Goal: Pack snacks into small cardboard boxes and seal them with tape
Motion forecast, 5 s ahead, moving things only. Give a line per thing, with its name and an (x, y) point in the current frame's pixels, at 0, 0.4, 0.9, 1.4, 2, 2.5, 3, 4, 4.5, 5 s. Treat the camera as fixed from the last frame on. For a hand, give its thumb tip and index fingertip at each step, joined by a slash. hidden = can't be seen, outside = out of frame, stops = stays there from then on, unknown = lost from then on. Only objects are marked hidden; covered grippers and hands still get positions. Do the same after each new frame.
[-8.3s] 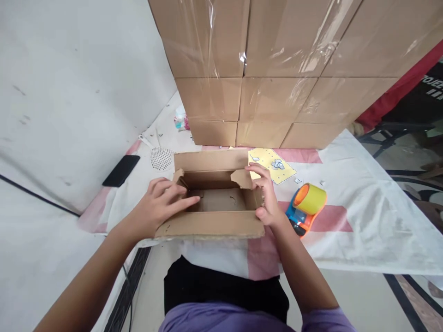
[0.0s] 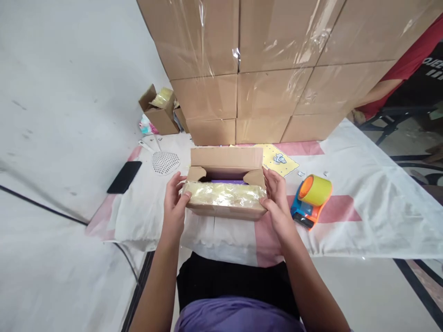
orange and blue tape dispenser with yellow roll: (311, 200) (311, 200) (311, 200) (310, 207) (306, 236) (306, 226) (294, 214) (315, 226) (328, 286) (332, 286)
left hand: (188, 191)/(180, 175) (190, 192)/(202, 177) (220, 200)/(218, 182) (242, 210)/(244, 192) (284, 235)/(282, 235) (291, 260)/(283, 270) (273, 256)/(266, 264) (278, 283)/(274, 259) (310, 268)/(295, 202) (310, 278)/(288, 213)
right hand: (260, 197)/(266, 173) (257, 196)/(250, 183) (261, 201)/(262, 176) (305, 196)/(298, 189) (325, 216)/(290, 216) (331, 211)/(312, 222) (294, 196)/(295, 193) (331, 212)/(320, 202) (357, 267)/(317, 235) (384, 276)/(315, 246)

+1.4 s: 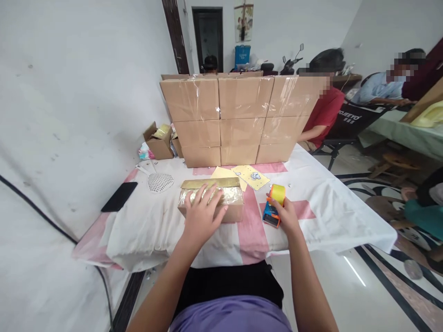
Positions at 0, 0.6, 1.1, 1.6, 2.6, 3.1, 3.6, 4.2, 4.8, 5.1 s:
orange and blue tape dispenser with yellow roll: (275, 205) (266, 218) (268, 214) (261, 207) (271, 210) (268, 230) (271, 230) (281, 225) stops
left hand: (224, 205)/(226, 193) (256, 225)/(256, 227) (262, 241)/(257, 251) (250, 242)/(245, 251) (255, 264)/(253, 250) (265, 231)/(255, 192) (267, 240)/(253, 202) (269, 287)/(272, 261) (287, 312)/(303, 285) (282, 307)/(292, 277)
right hand: (271, 197)/(268, 195) (278, 204)/(260, 210) (283, 202)/(275, 214) (261, 195)/(263, 195) (280, 201)/(277, 198) (284, 220)/(269, 212) (295, 221)/(268, 218) (323, 217)/(289, 217) (313, 214)/(290, 217) (322, 219)/(290, 218)

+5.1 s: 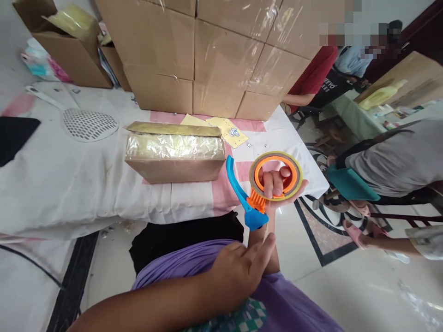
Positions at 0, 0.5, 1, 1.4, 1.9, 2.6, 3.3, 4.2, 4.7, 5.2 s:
orange and blue tape dispenser with yellow roll: (267, 186) (258, 179) (270, 179) (267, 182) (263, 186) (248, 188) (244, 193) (246, 191) (260, 190) (260, 190)
left hand: (259, 255)/(277, 234) (240, 235)/(241, 216) (242, 228)/(246, 228) (237, 214)/(237, 219) (237, 213)/(236, 219) (233, 216)/(232, 220) (233, 216)/(225, 227) (235, 217)/(228, 223) (236, 218)/(233, 223) (231, 227)/(214, 192)
right hand: (314, 178)/(280, 177) (287, 167)/(270, 167) (284, 170)/(270, 171) (287, 172)/(272, 172) (283, 172)/(269, 174) (270, 166)/(256, 169) (263, 169)/(249, 171) (266, 171)/(255, 172) (283, 173)/(271, 177) (289, 173)/(275, 175)

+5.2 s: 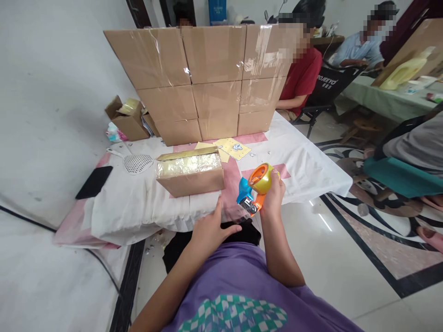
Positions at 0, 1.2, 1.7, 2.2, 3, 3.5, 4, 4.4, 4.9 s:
orange and blue tape dispenser with yellow roll: (255, 187) (251, 191) (255, 195) (257, 196) (255, 199) (252, 199) (251, 202) (253, 200) (265, 168)
strip of clear tape: hidden hidden hidden hidden hidden hidden hidden (236, 221) (193, 188)
left hand: (237, 225)/(221, 197) (236, 210)/(235, 223) (235, 211)/(230, 226) (242, 219)/(237, 225) (238, 220)/(233, 222) (241, 223)/(234, 219) (239, 220)/(235, 222) (233, 217)/(231, 227) (186, 184)/(193, 186)
right hand: (275, 169)/(266, 173) (269, 169)/(260, 174) (266, 171)/(259, 173) (272, 171)/(261, 174) (268, 172)/(260, 177) (267, 175)/(259, 180) (265, 177)/(257, 182) (271, 177)/(260, 180) (264, 149)/(265, 156)

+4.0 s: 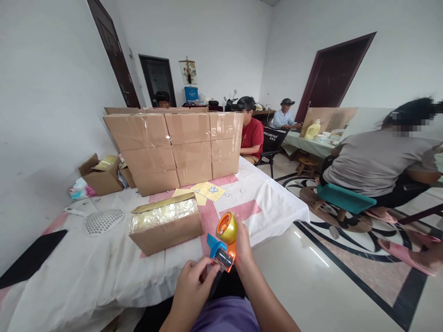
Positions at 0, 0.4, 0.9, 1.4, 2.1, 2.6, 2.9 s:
orange and blue tape dispenser with yellow roll: (224, 240) (226, 237) (236, 206) (213, 211) stops
strip of clear tape: hidden (215, 266) (170, 236) (166, 240) (159, 206) (173, 206) (171, 206)
left hand: (217, 264)/(215, 269) (212, 262)/(211, 276) (162, 233)/(169, 234) (160, 234)/(168, 228) (132, 233)/(128, 219) (178, 231)/(181, 217) (178, 233)/(180, 218)
right hand: (235, 214)/(230, 220) (239, 213)/(233, 218) (233, 190)/(235, 195) (168, 231)/(166, 234) (164, 192)/(170, 194) (178, 196)/(179, 196) (174, 194)/(179, 194)

